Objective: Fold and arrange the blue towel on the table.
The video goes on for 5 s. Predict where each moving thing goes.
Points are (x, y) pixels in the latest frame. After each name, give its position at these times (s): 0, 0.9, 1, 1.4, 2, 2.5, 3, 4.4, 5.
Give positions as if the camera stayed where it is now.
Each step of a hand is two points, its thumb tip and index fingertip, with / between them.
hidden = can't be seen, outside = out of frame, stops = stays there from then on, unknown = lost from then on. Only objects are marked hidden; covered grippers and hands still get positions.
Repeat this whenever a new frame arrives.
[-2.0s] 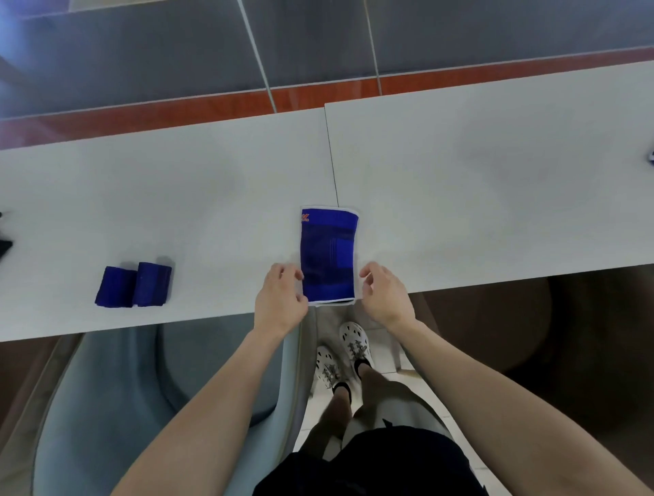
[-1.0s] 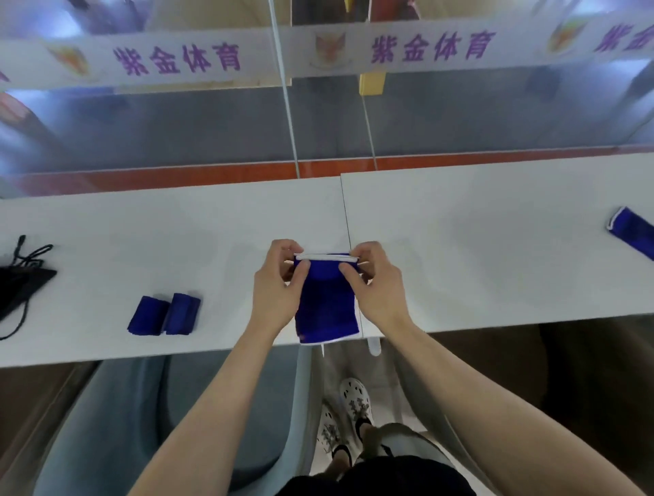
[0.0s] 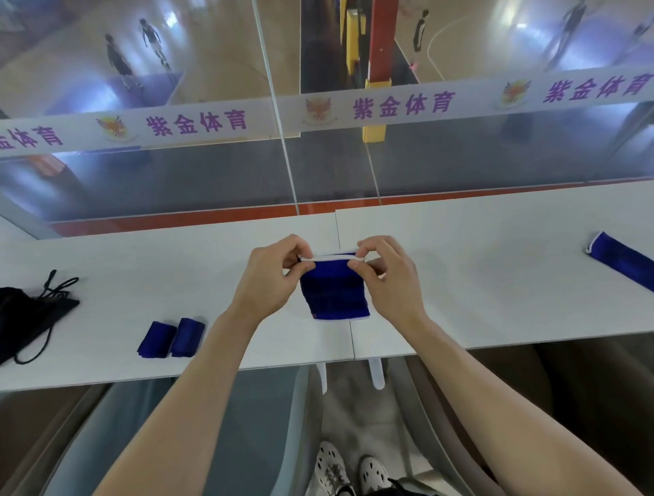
blue towel with white trim: (334, 287) (347, 306) (347, 305) (354, 301) (351, 315) (327, 269) (334, 301) (316, 296) (322, 326)
left hand: (306, 259)/(309, 256) (326, 263)/(322, 250) (328, 290)/(318, 273) (341, 323)/(333, 305) (329, 314)/(337, 302) (293, 276)/(305, 260) (297, 281)/(309, 263) (287, 258)/(297, 247) (313, 289)/(305, 280)
right hand: (355, 260)/(356, 254) (371, 266)/(379, 269) (374, 265)/(384, 270) (389, 261)/(403, 271) (371, 279)/(373, 287) (363, 281)/(349, 270) (369, 275)/(357, 267) (334, 299)/(330, 299) (342, 330)/(346, 337)

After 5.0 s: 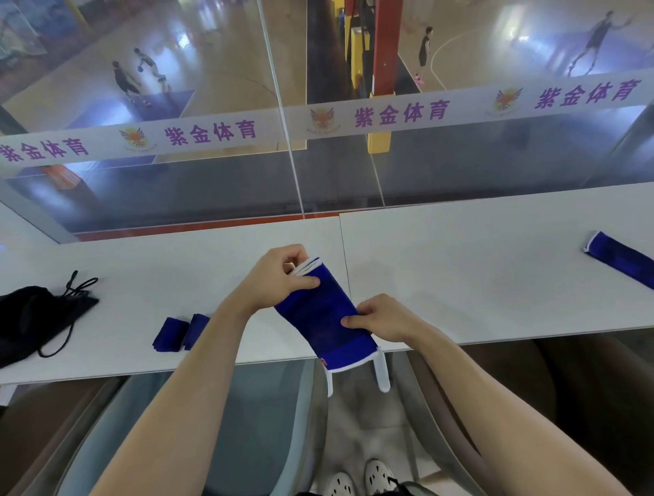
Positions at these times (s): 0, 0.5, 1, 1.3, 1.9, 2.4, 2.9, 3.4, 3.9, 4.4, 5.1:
blue towel with white trim: (326, 316) (324, 302) (331, 295) (328, 302) (324, 301) (329, 314) (326, 315) (329, 330) (285, 347) (260, 341) (254, 331)
left hand: (317, 278)/(309, 270) (315, 286)/(304, 289) (323, 296)/(315, 287) (323, 290)/(320, 286) (311, 301)/(314, 281) (309, 306)/(317, 295) (309, 301)/(312, 288) (309, 320)/(304, 303) (254, 338)/(248, 336) (235, 342)/(232, 342) (243, 363)/(246, 330)
right hand: (344, 318)/(348, 325) (341, 304)/(347, 314) (335, 289)/(342, 303) (336, 289)/(333, 304) (360, 284)/(355, 294) (353, 310)/(352, 309) (336, 299)/(342, 300) (335, 302)/(338, 306) (279, 307)/(280, 317) (266, 344)/(262, 330) (295, 344)/(297, 337)

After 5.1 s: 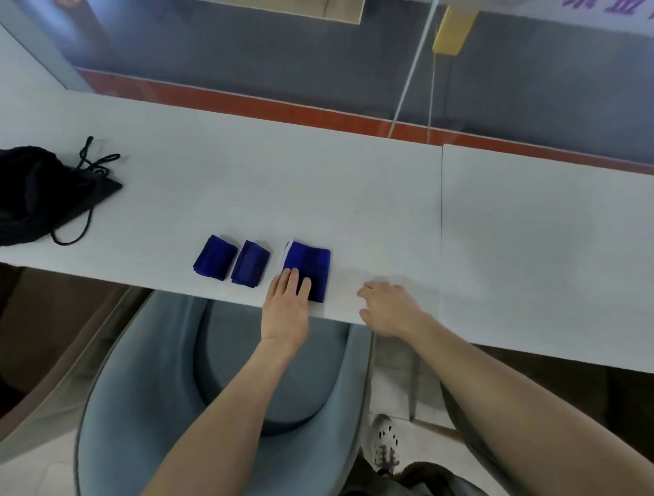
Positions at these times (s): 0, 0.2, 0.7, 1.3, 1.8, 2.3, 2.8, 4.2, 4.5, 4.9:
left hand: (296, 309)/(304, 272) (303, 313)/(313, 270) (471, 380)/(468, 355) outside outside outside outside outside outside outside
right hand: (365, 308)/(365, 296) (382, 316)/(379, 299) (567, 428)/(557, 401) outside outside outside outside outside outside outside

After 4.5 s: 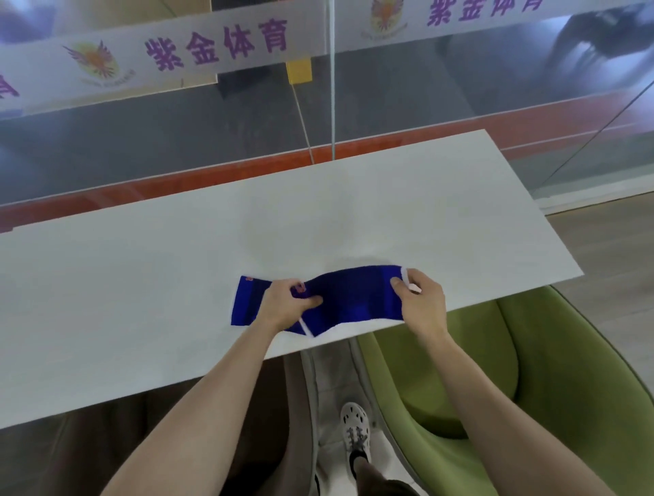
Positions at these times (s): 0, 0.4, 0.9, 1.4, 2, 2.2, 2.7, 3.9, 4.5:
blue towel with white trim: (253, 302) (253, 302) hidden hidden (241, 287) (218, 300) (211, 344) (154, 423) (98, 444)
blue towel with white trim: (354, 297) (278, 327) (277, 307) (278, 307) (275, 314) (265, 322) (273, 313) (233, 330) (213, 334)
left hand: (321, 298)/(311, 300) (241, 313)/(232, 307) (239, 292)/(233, 291) (241, 297)/(230, 289) (245, 316)/(250, 308) (244, 326)/(244, 317) (261, 343)/(256, 331) (226, 310)/(217, 301) (190, 332)/(187, 320)
right hand: (397, 278)/(394, 276) (322, 322)/(321, 326) (320, 305)/(323, 311) (320, 304)/(329, 307) (316, 303)/(314, 284) (314, 286)/(304, 300) (289, 289)/(297, 266) (268, 329)/(264, 312) (230, 346)/(235, 332)

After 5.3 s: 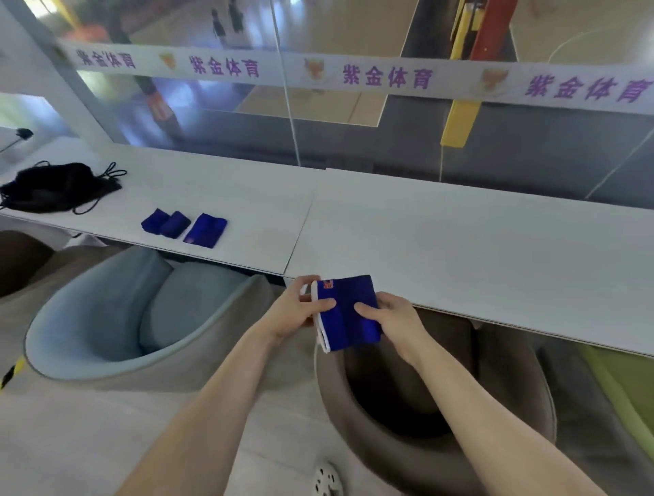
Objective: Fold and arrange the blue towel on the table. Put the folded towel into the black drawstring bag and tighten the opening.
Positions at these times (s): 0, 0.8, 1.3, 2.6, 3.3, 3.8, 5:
blue towel with white trim: (346, 312) (254, 276) (212, 251) (241, 242) (239, 235) stops
blue towel with white trim: (346, 312) (254, 276) (212, 251) (241, 242) (239, 235) stops
left hand: (334, 304)/(325, 282) (228, 274)/(236, 263) (191, 232)/(196, 243) (211, 244)/(216, 232) (204, 260)/(223, 241) (158, 265)/(174, 256) (40, 234)/(50, 229)
right hand: (355, 305)/(359, 300) (277, 261)/(273, 273) (224, 256)/(233, 249) (244, 248)/(261, 229) (230, 248)/(241, 234) (203, 246)/(214, 243) (82, 243)/(100, 240)

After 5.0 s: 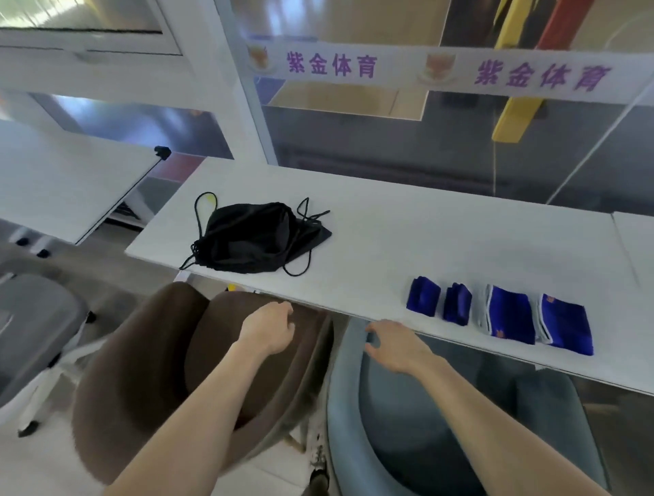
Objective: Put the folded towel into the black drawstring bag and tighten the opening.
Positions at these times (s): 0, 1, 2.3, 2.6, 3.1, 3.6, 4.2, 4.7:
black drawstring bag: (255, 237) (298, 254) (400, 217) (432, 234) stops
small folded blue cloth: (423, 296) (423, 296) (423, 296) (423, 296) (423, 296) (420, 301) (424, 311) (426, 296)
small folded blue cloth: (457, 304) (457, 304) (457, 304) (457, 304) (457, 304) (444, 314) (446, 315) (445, 303)
left hand: (292, 322)/(290, 309) (271, 253)/(269, 237) (376, 211)/(369, 191) (399, 246)/(403, 223) (416, 268)/(398, 266) (416, 315)/(404, 314) (423, 328)/(421, 315) (422, 300)/(425, 302)
right hand: (367, 343)/(369, 329) (328, 271)/(330, 237) (437, 221)/(446, 217) (458, 242)/(479, 235) (476, 295)/(472, 282) (443, 315)/(460, 307) (448, 313)/(447, 306) (448, 302)/(449, 302)

